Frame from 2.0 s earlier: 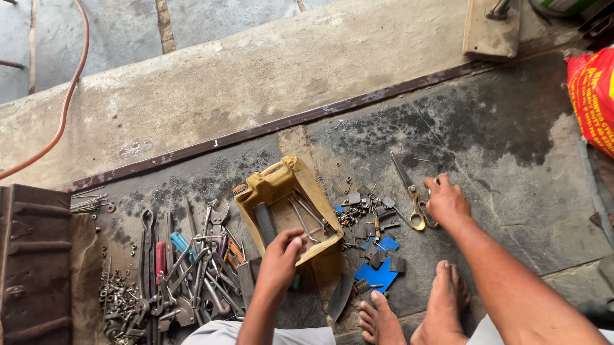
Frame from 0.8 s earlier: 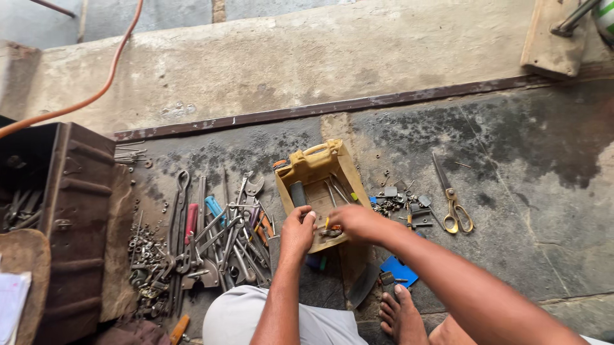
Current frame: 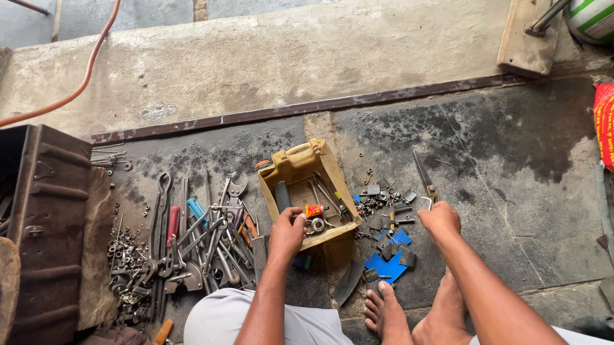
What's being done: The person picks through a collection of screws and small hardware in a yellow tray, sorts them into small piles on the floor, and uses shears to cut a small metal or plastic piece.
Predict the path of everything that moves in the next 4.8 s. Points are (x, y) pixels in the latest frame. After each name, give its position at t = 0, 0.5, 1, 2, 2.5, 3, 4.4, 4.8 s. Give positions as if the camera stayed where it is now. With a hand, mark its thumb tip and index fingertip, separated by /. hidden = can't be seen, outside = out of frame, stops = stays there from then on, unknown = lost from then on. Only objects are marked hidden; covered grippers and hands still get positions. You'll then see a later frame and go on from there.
steel hex key: (428, 201) (312, 230) hidden hidden hidden hidden hidden hidden
left hand: (302, 216)/(302, 212) (304, 209)/(314, 208) (311, 213)/(309, 204) (330, 221)/(330, 221) (327, 217)/(328, 223) (325, 221)/(329, 217) (309, 210)/(305, 199) (307, 212)/(310, 203)
right hand: (422, 213)/(430, 215) (342, 206)/(343, 196) (373, 192)/(380, 178) (378, 216)/(379, 212) (404, 217)/(407, 204) (414, 230)/(415, 228) (375, 207)/(382, 202) (348, 207)/(353, 202)

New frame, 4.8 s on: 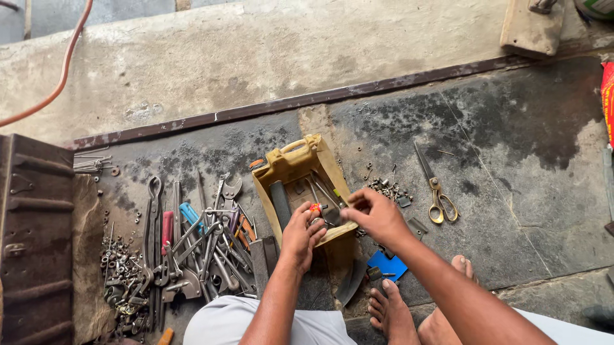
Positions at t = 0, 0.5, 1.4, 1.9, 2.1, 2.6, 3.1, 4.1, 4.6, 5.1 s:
left hand: (306, 213)/(309, 203) (312, 219)/(312, 206) (310, 218)/(311, 204) (315, 219)/(323, 210) (323, 222)/(328, 213) (333, 236)/(328, 227) (323, 236)/(330, 228) (324, 242)/(331, 234) (327, 244)/(333, 234) (327, 250)/(337, 242)
right hand: (351, 209)/(355, 202) (396, 180)/(403, 181) (412, 190)/(413, 186) (389, 192)/(389, 187) (377, 207)/(378, 201) (380, 194)/(384, 193) (382, 226)/(377, 212) (433, 257)/(434, 242) (417, 239)/(421, 234) (410, 232)/(417, 233)

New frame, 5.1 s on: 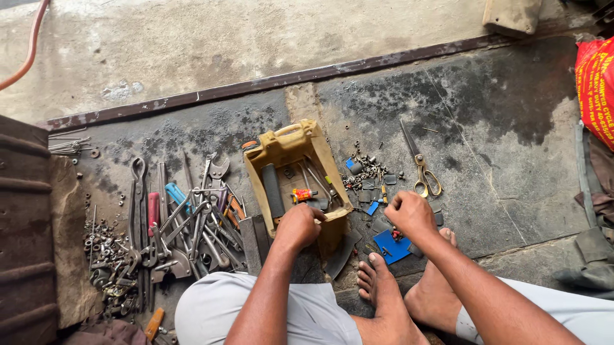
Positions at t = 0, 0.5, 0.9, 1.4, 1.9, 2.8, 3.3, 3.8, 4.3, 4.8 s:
left hand: (313, 228)/(323, 220) (319, 231)/(322, 221) (319, 228)/(324, 220) (317, 225)/(316, 217) (271, 193)/(271, 183) (283, 194)/(286, 183) (286, 195)/(291, 182) stops
right hand: (392, 208)/(399, 209) (392, 188)/(392, 192) (389, 185)/(391, 181) (388, 180)/(387, 176) (311, 174)/(309, 164) (391, 214)/(395, 203) (346, 187)/(343, 172) (397, 237)/(400, 225) (396, 206)/(405, 203) (384, 235)/(374, 216)

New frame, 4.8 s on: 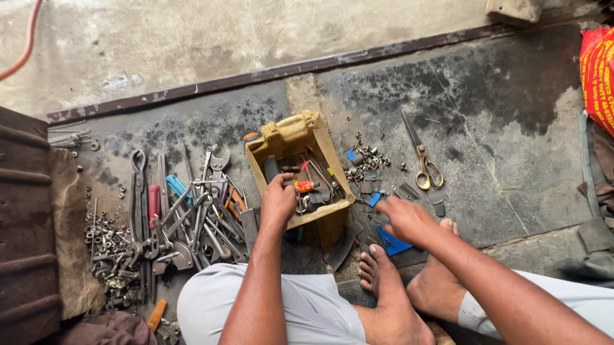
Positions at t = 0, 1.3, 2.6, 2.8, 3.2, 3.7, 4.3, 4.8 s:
brass-handled shears: (421, 150) (421, 150) (421, 150) (421, 150) (419, 151) (424, 153) (413, 204) (407, 243)
large notched blue sheet: (393, 241) (331, 189) (359, 216) (366, 211) (363, 202) (358, 219) (366, 228) (366, 228)
dark foil-backed rubber patch: hidden (417, 213) (369, 195) (363, 205) (352, 199) (354, 200) (356, 202) (378, 218)
left hand: (292, 189)/(292, 177) (325, 186)/(319, 180) (349, 204)/(355, 215) (354, 200)/(354, 211) (349, 198)/(343, 198) (354, 236)/(350, 229) (353, 197)/(353, 191) (379, 209)/(380, 206)
right hand: (387, 227)/(377, 208) (416, 222)/(423, 207) (379, 194)/(375, 186) (373, 205)/(373, 202) (419, 168)/(421, 159) (424, 178)/(434, 159) (410, 240)/(408, 227) (400, 276)/(402, 268)

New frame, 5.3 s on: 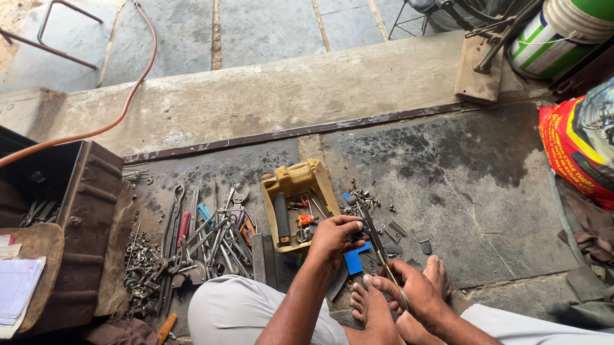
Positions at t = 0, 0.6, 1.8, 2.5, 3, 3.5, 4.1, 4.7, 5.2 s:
brass-handled shears: (379, 249) (389, 255) (458, 243) stops
large notched blue sheet: (355, 259) (355, 259) (355, 259) (345, 222) (293, 214) (294, 209) (296, 214) stops
left hand: (359, 224)/(361, 222) (360, 222)/(362, 221) (297, 223)/(288, 209) (310, 212)/(309, 211) (289, 220)/(275, 206) (300, 217)/(294, 211) (329, 216)/(331, 220) (311, 210)/(313, 212) (307, 217)/(316, 211)
right hand: (374, 281)/(380, 279) (384, 275)/(389, 279) (411, 239)/(416, 227) (355, 208)/(355, 202) (368, 209)/(365, 208) (363, 232)/(364, 229) (336, 216)/(336, 207) (355, 216)/(350, 207) (339, 194)/(342, 189)

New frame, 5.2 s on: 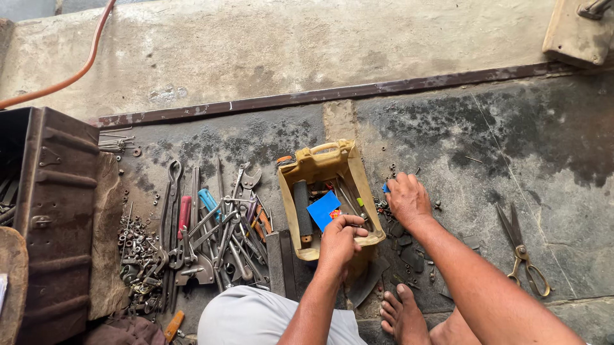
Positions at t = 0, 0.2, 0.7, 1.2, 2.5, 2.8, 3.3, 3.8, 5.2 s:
brass-handled shears: (521, 252) (521, 252) (521, 252) (521, 252) (530, 254) (533, 247) (415, 255) (419, 267) (441, 269)
small blue and grey patch: (386, 189) (386, 189) (387, 188) hidden (389, 235) (389, 235) (392, 229) (405, 240) (427, 243)
left hand: (350, 230)/(361, 222) (356, 232)/(368, 226) (361, 235)/(372, 229) (360, 217)/(371, 223) (390, 240)/(390, 240) (394, 241)/(393, 241) (392, 236)/(391, 236) (410, 248)/(407, 247) (441, 258)/(441, 255)
right hand: (388, 195)/(392, 189) (387, 194)/(392, 188) (391, 194)/(389, 182) (389, 203)/(385, 200) (528, 281)/(545, 269) (515, 271)/(531, 277) (415, 303)/(417, 291) (418, 314)/(423, 306) (448, 329)/(449, 311)

